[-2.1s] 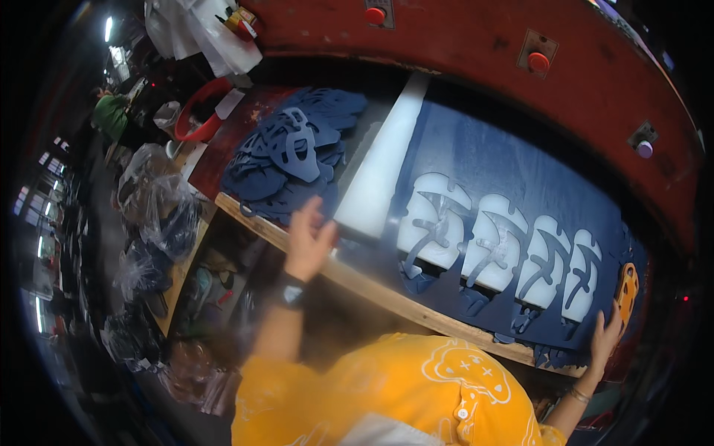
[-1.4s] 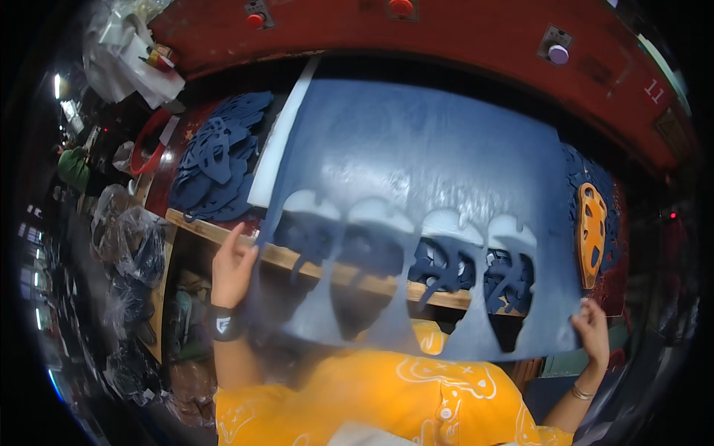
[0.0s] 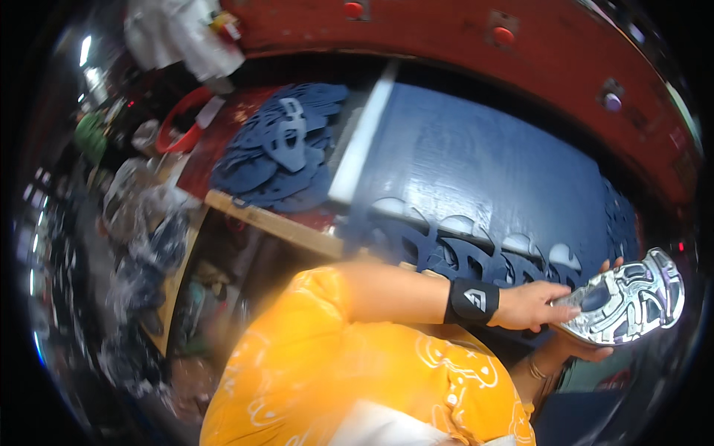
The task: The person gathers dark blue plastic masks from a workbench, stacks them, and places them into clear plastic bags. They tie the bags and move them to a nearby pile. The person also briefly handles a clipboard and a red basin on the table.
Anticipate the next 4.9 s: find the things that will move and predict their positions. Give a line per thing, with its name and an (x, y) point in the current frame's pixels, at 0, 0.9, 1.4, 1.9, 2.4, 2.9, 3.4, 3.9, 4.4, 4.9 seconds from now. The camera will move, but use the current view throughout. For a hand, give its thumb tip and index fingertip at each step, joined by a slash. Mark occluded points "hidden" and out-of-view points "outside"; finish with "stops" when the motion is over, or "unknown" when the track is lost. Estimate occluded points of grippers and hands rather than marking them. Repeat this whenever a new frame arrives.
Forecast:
large dark blue sheet: (480, 190) (480, 190) (515, 184) (486, 202) (495, 221) (495, 221) (495, 221) (476, 241) (475, 247) (472, 234)
orange cutting die: (619, 301) (482, 169) (489, 163) (476, 174) (437, 143) (429, 161) stops
sliding press table with wooden edge: (374, 229) (374, 229) (374, 229) (374, 229) (374, 229) (374, 229) (422, 259) (422, 253) (425, 255) (407, 248)
left hand: (572, 316)/(576, 300) (373, 170)/(376, 157) (466, 225)/(465, 195) (386, 207)/(388, 183) (387, 207)/(387, 185) (378, 212)/(378, 195) (396, 256)/(386, 252) (399, 245)/(386, 244) (397, 245)/(389, 243) (396, 255)/(390, 255)
right hand: (613, 356)/(638, 287) (468, 205)/(478, 168) (472, 201)/(481, 166) (459, 198)/(474, 164) (411, 159)/(429, 132) (468, 195)/(491, 166) (575, 202)/(600, 193) (608, 255)/(637, 256) (461, 294)/(470, 272) (484, 279)/(494, 264)

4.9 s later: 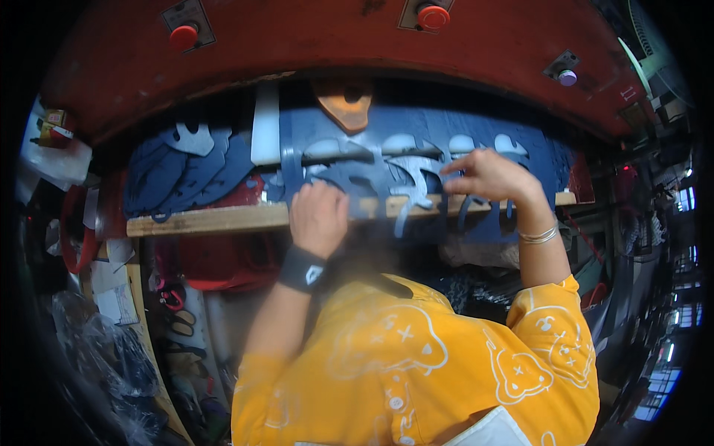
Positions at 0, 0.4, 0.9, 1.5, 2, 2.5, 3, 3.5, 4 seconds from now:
large dark blue sheet: (413, 151) (404, 58) stops
orange cutting die: (344, 103) (344, 76) (382, 52) (454, 78) (459, 47) stops
dark blue cut-out mask piece: hidden hidden (372, 53) (339, 85) (333, 55) (339, 50) (240, 8) outside outside
left hand: (345, 198)/(339, 202) (305, 111)/(305, 86) (396, 92)/(375, 71) (325, 135)/(336, 113) (319, 49)/(324, 54) (325, 43)/(331, 46) (206, 16)/(212, 14) outside outside
right hand: (446, 187)/(447, 172) (321, 113)/(335, 68) (400, 66)/(390, 49) (455, 109)/(460, 77) (350, 86)/(363, 92) (343, 73)/(342, 83) (377, 123)/(382, 128) (380, 52)/(382, 56) (356, 53)/(354, 71)

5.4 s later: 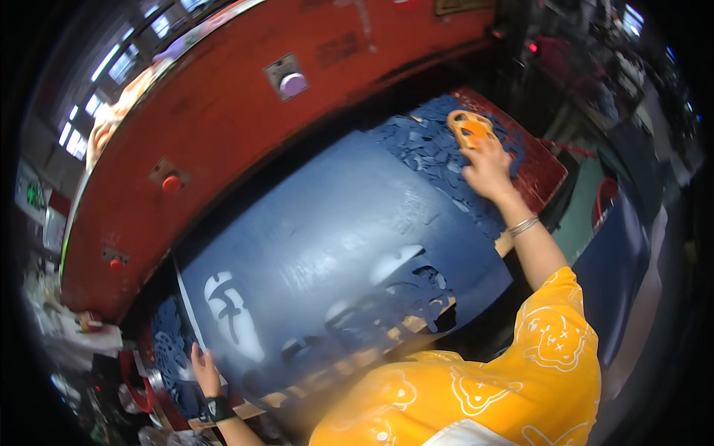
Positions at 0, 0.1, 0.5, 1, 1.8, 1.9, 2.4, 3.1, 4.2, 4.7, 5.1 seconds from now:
large dark blue sheet: (340, 256) (342, 255) (397, 291) outside hidden (654, 356) hidden hidden hidden hidden hidden
green air blow gun: hidden hidden hidden hidden hidden hidden hidden hidden hidden (57, 299) (66, 253)
left hand: (210, 355)/(199, 347) (197, 326)/(189, 321) (217, 332)/(210, 304) (538, 363)/(551, 352) unknown
right hand: (469, 168)/(466, 152) (436, 190)/(440, 181) (583, 302)/(575, 303) unknown

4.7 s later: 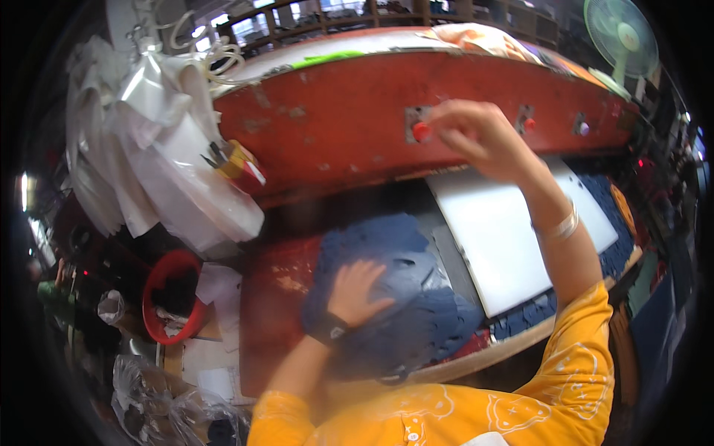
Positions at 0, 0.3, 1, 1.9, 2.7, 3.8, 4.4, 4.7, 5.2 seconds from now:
green air blow gun: (329, 57) (306, 63) hidden (415, 257) (413, 237) (357, 234) stops
stack of dark blue masks: hidden hidden (361, 303) (361, 303) (369, 320) (338, 314) (402, 299) (296, 295) (376, 287)
left hand: (387, 301)/(380, 264) (393, 303)/(375, 270) (311, 253)/(311, 240) (338, 258)/(340, 244) (351, 299)/(371, 282) (309, 303)/(312, 283) (375, 279)/(403, 264) (269, 271)/(262, 264) (353, 264)/(374, 251)
right hand: (443, 136)/(430, 126) (305, 61)/(317, 56) (372, 195)/(369, 165) (396, 231)/(408, 244) (423, 240)/(436, 214) (440, 267)/(439, 257) (429, 276)/(430, 263) (440, 268)/(439, 258) (437, 272)/(435, 260)

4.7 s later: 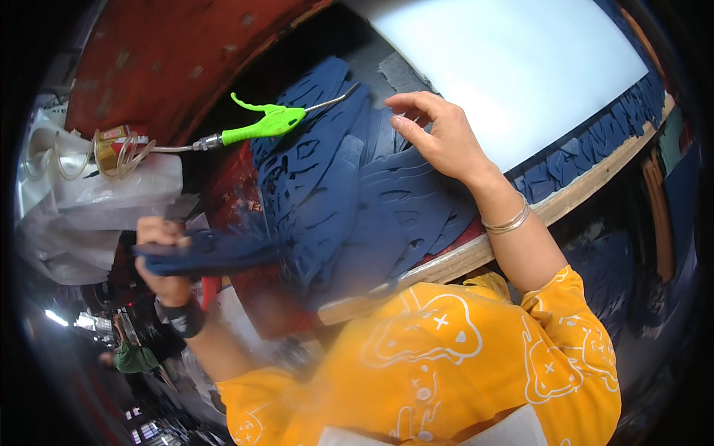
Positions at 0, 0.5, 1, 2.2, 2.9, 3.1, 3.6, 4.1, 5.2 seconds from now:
stack of dark blue masks: (212, 252) (308, 186) (166, 294) (207, 346) (354, 268) (228, 286) (184, 306) (195, 316) (223, 307)
left hand: (185, 235)/(171, 238) (286, 158)/(302, 129) (128, 278)/(125, 281) (213, 320)/(205, 306) (312, 275)/(314, 245) (207, 292)/(188, 277) (201, 291)/(183, 280) (237, 333)/(180, 326) (261, 308)/(220, 291)
right hand: (394, 123)/(390, 106) (393, 128)/(386, 112) (396, 127)/(389, 111) (401, 115)/(393, 100) (400, 116)/(393, 101) (359, 172)/(346, 127) (240, 302)/(200, 259) (240, 279)/(211, 264) (269, 292)/(222, 240)

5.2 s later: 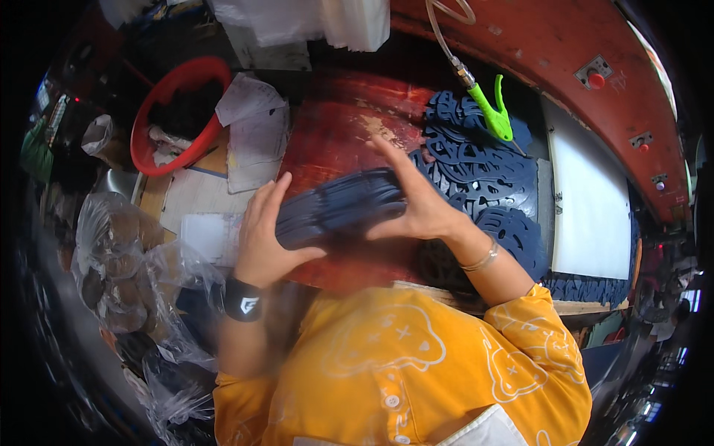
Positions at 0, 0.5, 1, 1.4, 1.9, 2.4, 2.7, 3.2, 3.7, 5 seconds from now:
stack of dark blue masks: (340, 206) (325, 180) (316, 172) (314, 176) (321, 211) (326, 210) (329, 202) (320, 186) (315, 181) (314, 210)
left hand: (311, 237)/(286, 176) (318, 226)/(294, 177) (286, 198)/(289, 177) (285, 199)/(291, 180) (305, 235)/(289, 187) (302, 247)/(281, 193) (307, 239)/(288, 190) (314, 238)/(287, 185) (294, 217)/(287, 187) (289, 240)/(270, 194)
right hand: (370, 231)/(373, 137) (356, 226)/(347, 192) (345, 213)/(328, 180) (345, 209)/(333, 188) (364, 214)/(339, 150) (367, 235)/(355, 150) (365, 226)/(359, 147) (357, 217)/(346, 186) (352, 218)/(330, 206) (367, 220)/(346, 170)

